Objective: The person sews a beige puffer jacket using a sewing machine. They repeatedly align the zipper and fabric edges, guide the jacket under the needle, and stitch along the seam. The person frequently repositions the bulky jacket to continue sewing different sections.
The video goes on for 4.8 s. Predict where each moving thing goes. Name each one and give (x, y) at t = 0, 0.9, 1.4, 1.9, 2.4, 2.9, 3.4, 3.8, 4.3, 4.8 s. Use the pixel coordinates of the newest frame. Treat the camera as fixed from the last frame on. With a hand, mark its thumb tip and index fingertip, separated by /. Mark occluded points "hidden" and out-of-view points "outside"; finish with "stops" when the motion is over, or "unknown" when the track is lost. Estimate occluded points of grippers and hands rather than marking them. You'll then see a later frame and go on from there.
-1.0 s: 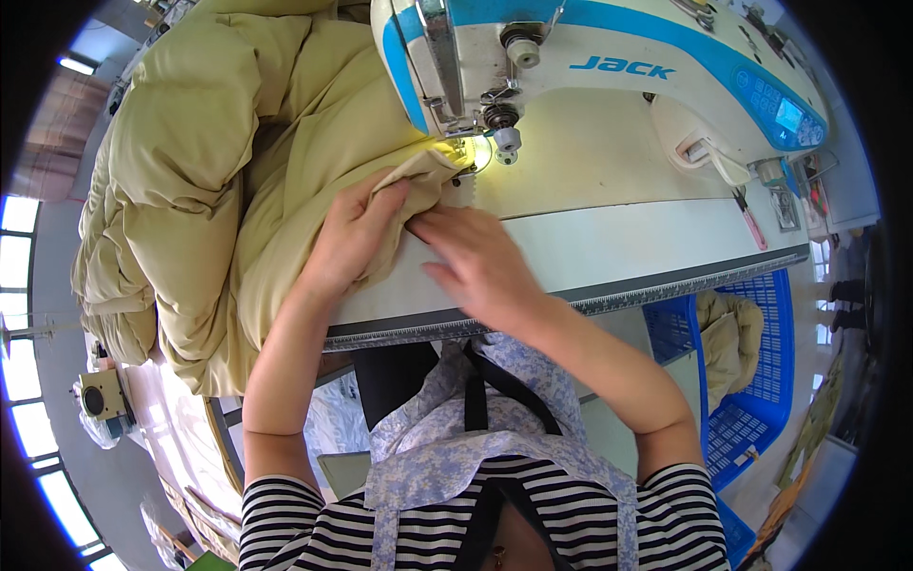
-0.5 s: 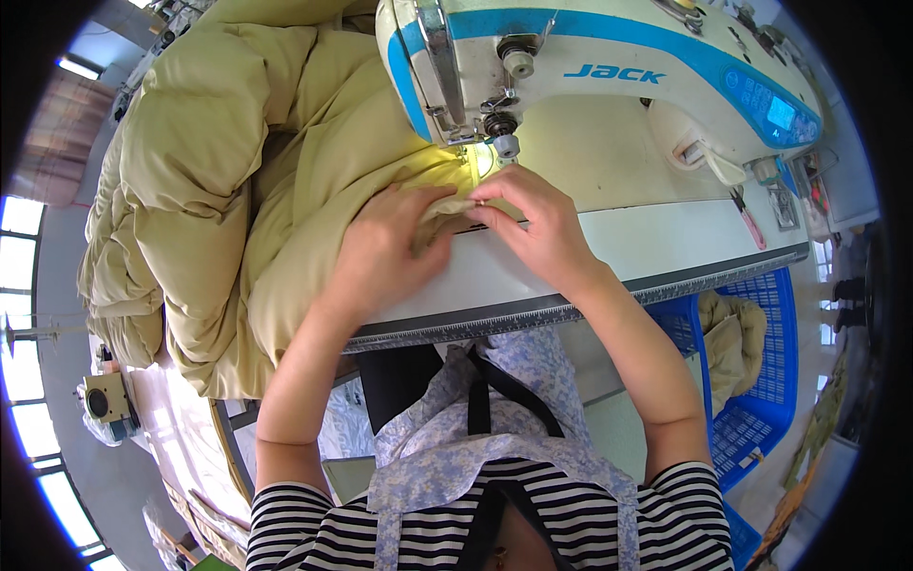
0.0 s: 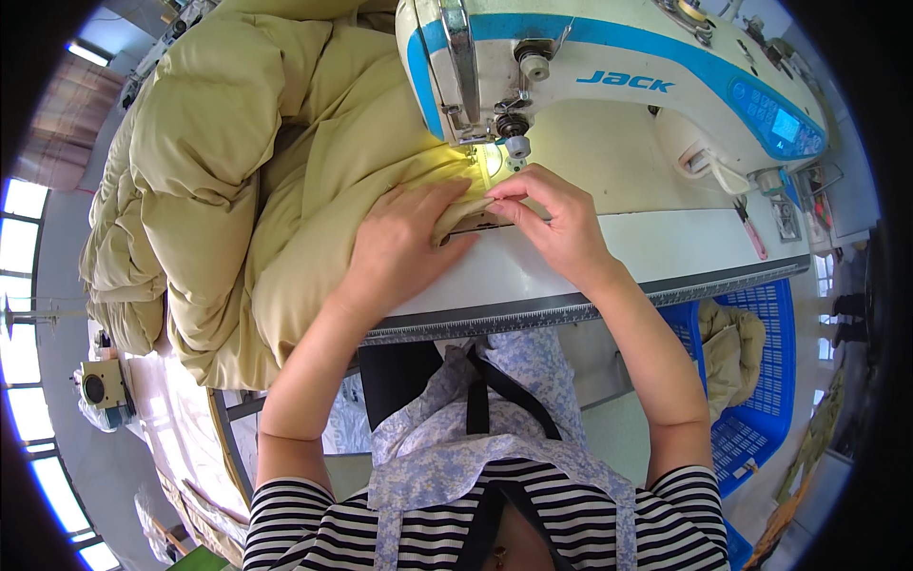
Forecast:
beige puffer jacket: (278, 186) (284, 191) (276, 181) (284, 182) (285, 184) (283, 178) (287, 176) (286, 172) (288, 172) (301, 170)
left hand: (448, 235)/(461, 192) (457, 215)/(462, 192) (451, 195)/(464, 167) (446, 236)/(476, 201) (443, 247)/(474, 212) (443, 215)/(470, 184) (443, 194)/(466, 163) (437, 178)/(462, 154) (436, 172)/(463, 153) (307, 135)/(294, 119)
right hand: (494, 210)/(494, 196) (505, 264)/(499, 256) (499, 241)/(494, 233) (505, 228)/(504, 219) (511, 240)/(500, 227) (506, 213)/(500, 205) (509, 196)/(495, 181) (505, 193)/(491, 163) (518, 184)/(506, 163) (544, 176)/(534, 160)

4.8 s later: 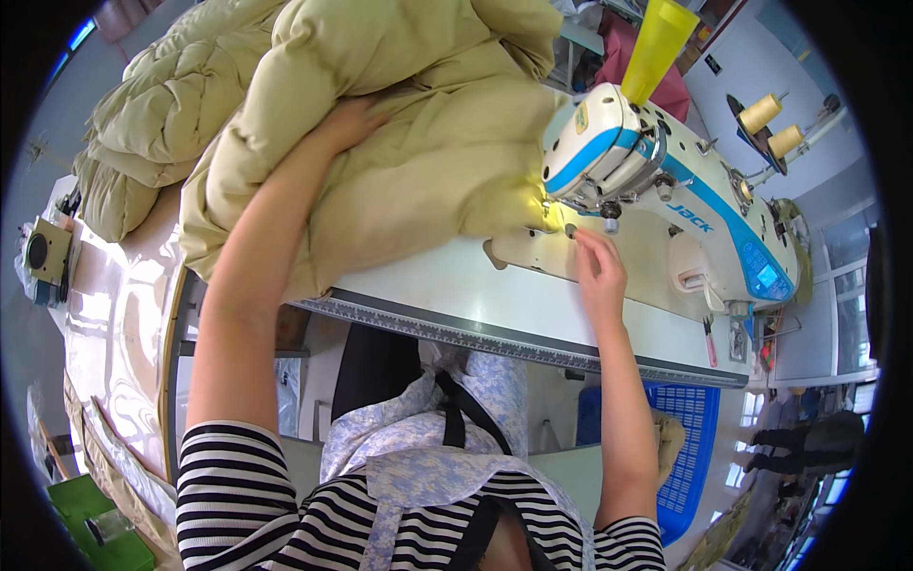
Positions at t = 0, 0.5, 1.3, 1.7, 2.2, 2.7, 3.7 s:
beige puffer jacket: (371, 143) (340, 176) (348, 199) (346, 236) (350, 220) (369, 219) (390, 226)
left hand: (397, 116)/(389, 95) (292, 167)/(286, 153) (432, 105)/(436, 91) (378, 198)/(387, 177) (417, 87)/(427, 72) (470, 246)/(502, 234) (513, 218)/(507, 192)
right hand: (580, 248)/(578, 234) (479, 261)/(459, 221) (405, 427)/(401, 423) (500, 360)/(502, 331) (493, 332)/(504, 297) (485, 302)/(489, 286) (537, 278)/(528, 253)

